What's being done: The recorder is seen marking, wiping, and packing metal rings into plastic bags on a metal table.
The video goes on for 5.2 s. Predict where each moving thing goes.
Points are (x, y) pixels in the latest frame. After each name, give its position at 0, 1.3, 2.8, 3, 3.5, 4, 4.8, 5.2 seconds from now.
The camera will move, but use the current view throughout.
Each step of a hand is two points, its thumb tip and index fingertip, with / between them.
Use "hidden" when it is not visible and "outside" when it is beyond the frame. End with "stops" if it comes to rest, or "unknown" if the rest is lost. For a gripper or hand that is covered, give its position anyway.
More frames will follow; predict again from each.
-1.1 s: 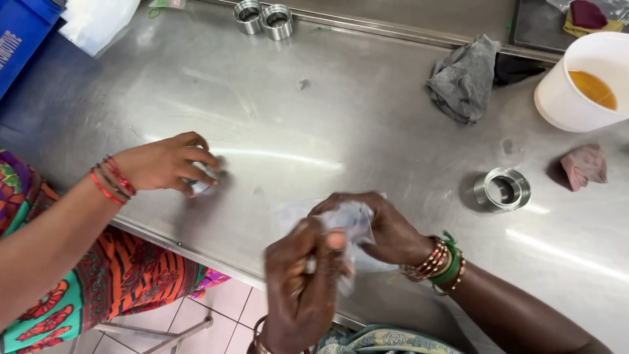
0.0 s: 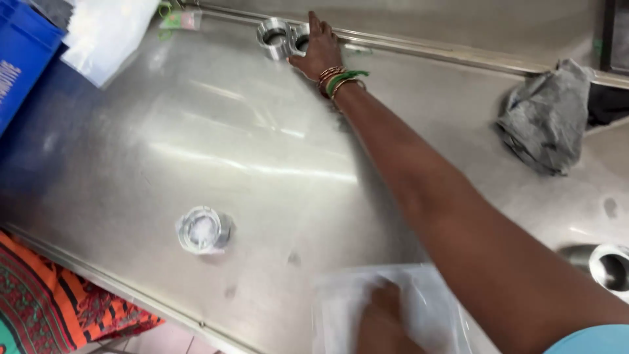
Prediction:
shiny metal ring: (303, 40) outside (280, 177) (280, 177) hidden hidden hidden hidden
shiny metal ring: (274, 36) (274, 36) (283, 5) (276, 21) (286, 27) (286, 27) (286, 27) hidden
shiny metal ring: (606, 267) (606, 267) (606, 267) (606, 267) (606, 267) (606, 267) (606, 241) (613, 317)
small pink cloth: outside outside outside outside outside outside outside (607, 287)
clear plastic bag: (388, 305) (382, 347) (281, 178) (281, 178) hidden hidden hidden hidden
left hand: (400, 309)/(397, 279) outside (246, 281)/(271, 251) (242, 255)/(272, 236) (298, 198)/(303, 183) (410, 300)/(391, 298) (598, 274)/(604, 202) (588, 325)/(572, 264)
right hand: (286, 62)/(311, 10) outside/(338, 285) (277, 37)/outside (272, 45)/outside (415, 161)/(422, 126) outside outside outside/(596, 261)

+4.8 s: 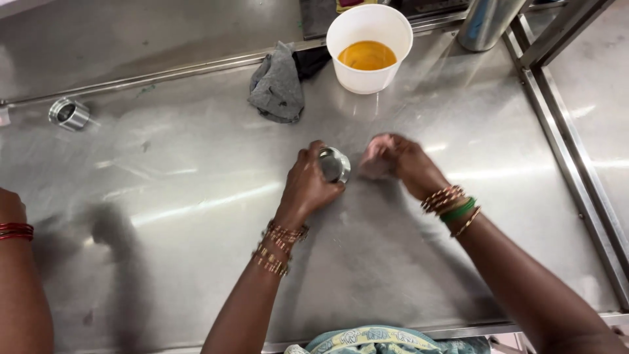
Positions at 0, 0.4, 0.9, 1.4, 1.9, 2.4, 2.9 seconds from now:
shiny metal ring: (332, 164) (315, 210) (298, 235) (273, 233) (93, 196) outside outside
small pink cloth: (379, 155) (300, 195) (301, 203) (271, 135) (245, 78) (218, 76) (218, 76)
grey rag: (276, 86) (276, 86) (276, 86) (276, 86) (276, 86) (145, 191) (228, 187)
left hand: (339, 187)/(320, 141) (313, 223)/(292, 190) (287, 222)/(270, 207) (307, 242)/(268, 204) (115, 194)/(81, 186) (83, 330)/outside (74, 343)/outside
right hand: (383, 143)/(371, 145) (324, 183)/(305, 181) (305, 195)/(290, 215) (280, 196)/(281, 208) (251, 71)/(260, 47) (150, 209)/(149, 171) (253, 192)/(232, 164)

